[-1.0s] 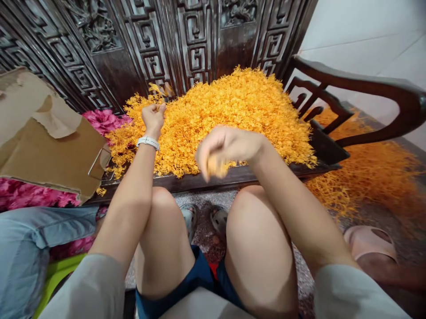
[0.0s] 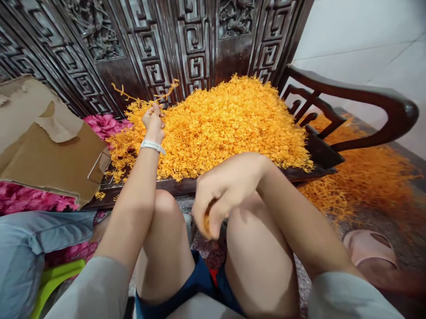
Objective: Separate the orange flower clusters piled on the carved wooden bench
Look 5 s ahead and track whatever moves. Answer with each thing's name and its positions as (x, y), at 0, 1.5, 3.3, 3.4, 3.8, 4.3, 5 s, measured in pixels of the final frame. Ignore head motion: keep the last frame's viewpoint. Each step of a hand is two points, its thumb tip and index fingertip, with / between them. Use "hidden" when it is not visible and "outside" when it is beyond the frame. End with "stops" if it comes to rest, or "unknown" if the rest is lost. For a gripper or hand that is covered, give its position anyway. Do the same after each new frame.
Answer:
orange plastic flower sprig: hidden hidden (165, 134) (172, 131) (206, 127) (228, 125) (232, 107)
left hand: (161, 93)/(170, 108) (177, 112)/(181, 120) (169, 127)/(167, 127) (172, 126)/(170, 124) (200, 133)/(197, 135) unknown
right hand: (201, 221)/(197, 194) (203, 114)/(197, 113) (160, 137)/(159, 130) (164, 136)/(165, 130) unknown

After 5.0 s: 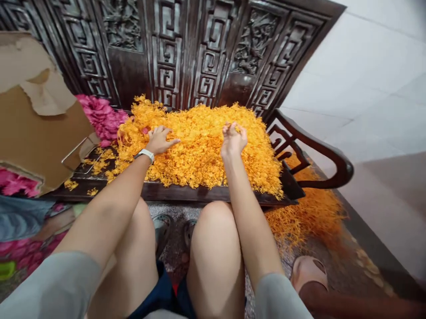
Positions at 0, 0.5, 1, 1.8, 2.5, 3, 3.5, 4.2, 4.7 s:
orange plastic flower sprig: (232, 129) (237, 93) (215, 98) (169, 117) (199, 134) (168, 126) (195, 135) hidden hidden
left hand: (178, 140)/(173, 133) (147, 140)/(140, 134) (194, 125)/(194, 110) (174, 113)/(171, 123) (192, 136)/(192, 142) (170, 123)/(168, 129) (187, 132)/(189, 137) (183, 143)/(190, 149) (198, 129)/(197, 131)
right hand: (232, 123)/(234, 124) (248, 89)/(243, 91) (221, 93)/(221, 94) (181, 174)/(184, 171) (193, 144)/(201, 132) (195, 133)/(202, 132) (193, 134)/(198, 144) unknown

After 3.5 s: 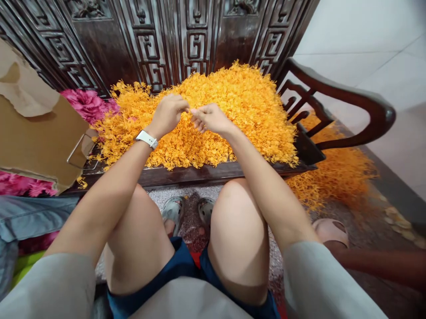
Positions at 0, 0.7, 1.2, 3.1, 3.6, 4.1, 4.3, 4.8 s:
left hand: (181, 108)/(184, 114) (178, 120)/(186, 126) (192, 101)/(193, 105) (145, 232)/(146, 230) unknown

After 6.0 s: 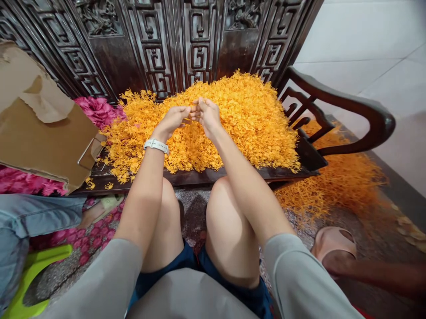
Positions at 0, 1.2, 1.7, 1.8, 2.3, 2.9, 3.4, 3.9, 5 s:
orange plastic flower sprig: (191, 110) (162, 90) (165, 92) (163, 91) (154, 95) (184, 110) hidden hidden hidden
orange plastic flower sprig: hidden hidden hidden hidden hidden hidden (190, 115) (194, 119) (155, 115)
left hand: (195, 106)/(194, 113) (175, 96)/(176, 103) (181, 96)/(181, 105) (178, 96)/(179, 105) (176, 87)/(177, 101) (188, 99)/(185, 110) (186, 107)/(185, 114) unknown
right hand: (197, 88)/(195, 102) (207, 86)/(202, 92) (182, 100)/(190, 106) (172, 106)/(181, 112) (198, 97)/(200, 100) (189, 103)/(193, 109) (191, 106)/(191, 105) (199, 109)/(202, 110) (166, 129)/(175, 135)

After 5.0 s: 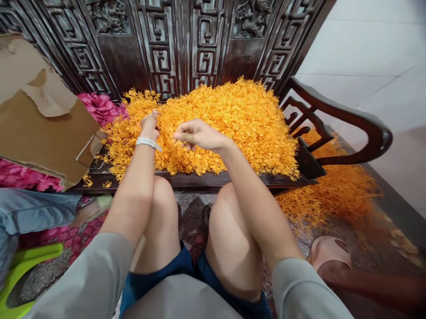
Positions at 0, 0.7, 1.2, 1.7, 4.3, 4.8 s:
orange plastic flower sprig: (158, 115) (177, 104) (175, 97) (172, 90) hidden hidden
orange plastic flower sprig: hidden hidden hidden hidden (158, 98) (196, 81)
left hand: (160, 99)/(160, 113) (188, 103)/(187, 112) unknown
right hand: (171, 130)/(180, 137) (204, 98)/(201, 105) (196, 94)/(183, 102) (182, 150)/(187, 153) (255, 88)/(254, 77) (207, 107)/(207, 116)

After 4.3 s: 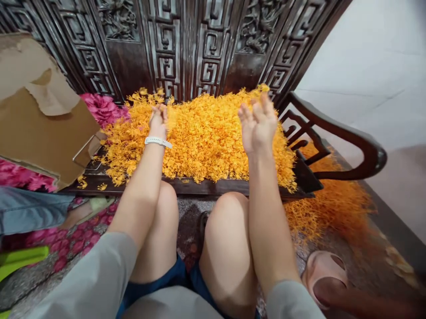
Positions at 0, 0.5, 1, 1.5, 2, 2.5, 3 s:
orange plastic flower sprig: (160, 102) (199, 89) (187, 105) (183, 107) (173, 106) (168, 97) (178, 105)
left hand: (153, 105)/(160, 103) (201, 106)/(197, 98) (205, 104)/(197, 103) (201, 102)/(195, 101) (186, 104)/(179, 107) (170, 92)/(163, 101) (191, 104)/(184, 106)
right hand: (255, 101)/(255, 90) (208, 115)/(208, 123) (227, 110)/(220, 115) (209, 127)/(215, 115) (191, 132)/(202, 145) (229, 110)/(222, 117) (218, 113)/(208, 125)

